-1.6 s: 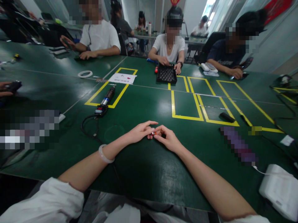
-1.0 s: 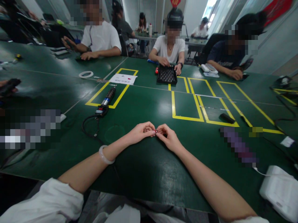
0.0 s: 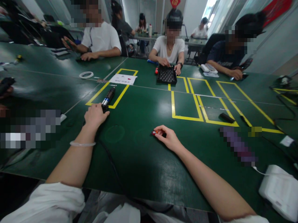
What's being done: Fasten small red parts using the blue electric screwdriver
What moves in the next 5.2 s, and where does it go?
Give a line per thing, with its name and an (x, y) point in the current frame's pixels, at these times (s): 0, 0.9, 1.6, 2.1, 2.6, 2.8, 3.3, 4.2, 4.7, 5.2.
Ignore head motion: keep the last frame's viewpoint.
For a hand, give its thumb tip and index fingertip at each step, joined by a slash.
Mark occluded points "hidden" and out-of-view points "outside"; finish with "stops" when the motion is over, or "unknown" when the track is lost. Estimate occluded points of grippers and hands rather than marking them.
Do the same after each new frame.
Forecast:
blue and black electric screwdriver: (107, 101) (129, 108) (151, 118) (154, 119) (153, 118) (146, 114) (116, 103) (109, 99) (107, 101) (107, 101)
small red part: (155, 132) (154, 133) (158, 130) (153, 131) (150, 128) (142, 124) (113, 112) (115, 105) (154, 130) hidden
left hand: (111, 112)/(103, 107) (133, 119)/(127, 112) (151, 133)/(149, 122) (153, 134)/(153, 121) (151, 130)/(151, 118) (145, 126)/(144, 114) (116, 113)/(112, 106) (119, 108)/(117, 107) (154, 133)/(156, 129) (154, 134)/(159, 128)

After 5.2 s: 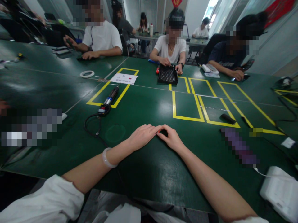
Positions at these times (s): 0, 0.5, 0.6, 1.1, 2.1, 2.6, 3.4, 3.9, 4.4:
blue and black electric screwdriver: (109, 101) (109, 101) (109, 101) (109, 101) (109, 101) (109, 101) (126, 106) (156, 120) (157, 120)
left hand: (156, 134)/(160, 128) (156, 133)/(157, 131) (156, 133)/(157, 132) (156, 132)/(156, 130) (156, 133)/(156, 131) (126, 110)/(121, 101) (128, 119)/(124, 108) (153, 134)/(155, 120) (155, 134)/(156, 121)

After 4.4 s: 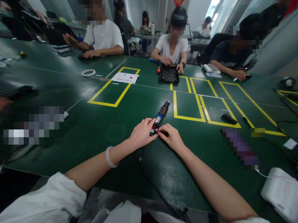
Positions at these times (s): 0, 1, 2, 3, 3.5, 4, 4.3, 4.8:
blue and black electric screwdriver: (158, 120) (118, 103) (106, 101) stops
small red part: (156, 130) (117, 110) (122, 106) (160, 129) (158, 129) stops
left hand: (156, 133)/(157, 121) (120, 111)/(116, 102) (123, 110)/(123, 109) (160, 132)/(158, 129) (159, 132)/(158, 129) (158, 133)/(159, 129) (157, 128)/(157, 127) (111, 110)/(101, 106)

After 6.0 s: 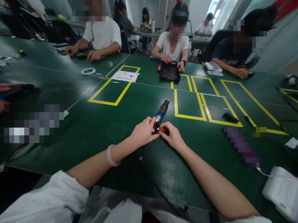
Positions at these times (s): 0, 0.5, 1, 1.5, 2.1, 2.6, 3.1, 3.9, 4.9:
blue and black electric screwdriver: (158, 118) (159, 118) (152, 114) (116, 103) (105, 101) stops
small red part: (160, 129) (156, 129) (148, 124) (113, 111) (103, 110) (138, 114) (161, 130) (161, 129) (158, 129)
left hand: (158, 134)/(157, 119) (158, 132)/(156, 118) (149, 125)/(149, 112) (116, 112)/(111, 102) (107, 111)/(101, 105) (137, 115)/(137, 115) (159, 131)/(162, 126) (159, 130)/(160, 127) (106, 112)/(100, 105)

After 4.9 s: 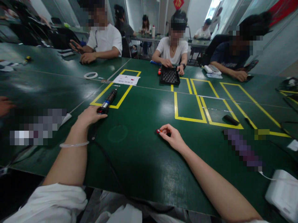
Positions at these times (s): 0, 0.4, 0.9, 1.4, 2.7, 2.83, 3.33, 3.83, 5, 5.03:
blue and black electric screwdriver: (106, 104) (109, 105) (135, 110) (156, 121) (138, 113) (127, 111) (100, 105) stops
small red part: (158, 131) (158, 132) (157, 131) (159, 132) (134, 123) (123, 119) (97, 113) hidden (159, 131) (159, 131)
left hand: (108, 115)/(102, 108) (112, 117)/(106, 110) (137, 123)/(134, 115) (153, 136)/(155, 124) (137, 124)/(136, 112) (127, 121)/(125, 109) (100, 114)/(96, 104) (100, 110)/(95, 111) (159, 134)/(159, 131) (159, 134)/(159, 131)

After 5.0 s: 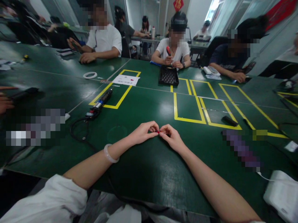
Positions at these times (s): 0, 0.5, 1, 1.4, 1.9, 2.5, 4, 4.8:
blue and black electric screwdriver: (99, 105) (99, 105) (99, 105) (99, 105) (101, 104) (135, 110) (145, 116) (96, 105)
small red part: (158, 131) (158, 132) (158, 132) (158, 133) (157, 133) (158, 131) (142, 125) (94, 113)
left hand: (158, 134)/(159, 131) (158, 134)/(159, 131) (158, 135)/(159, 131) (134, 114)/(133, 109) (104, 116)/(97, 110) (138, 122)/(133, 113) (144, 127)/(144, 114) (96, 115)/(92, 106)

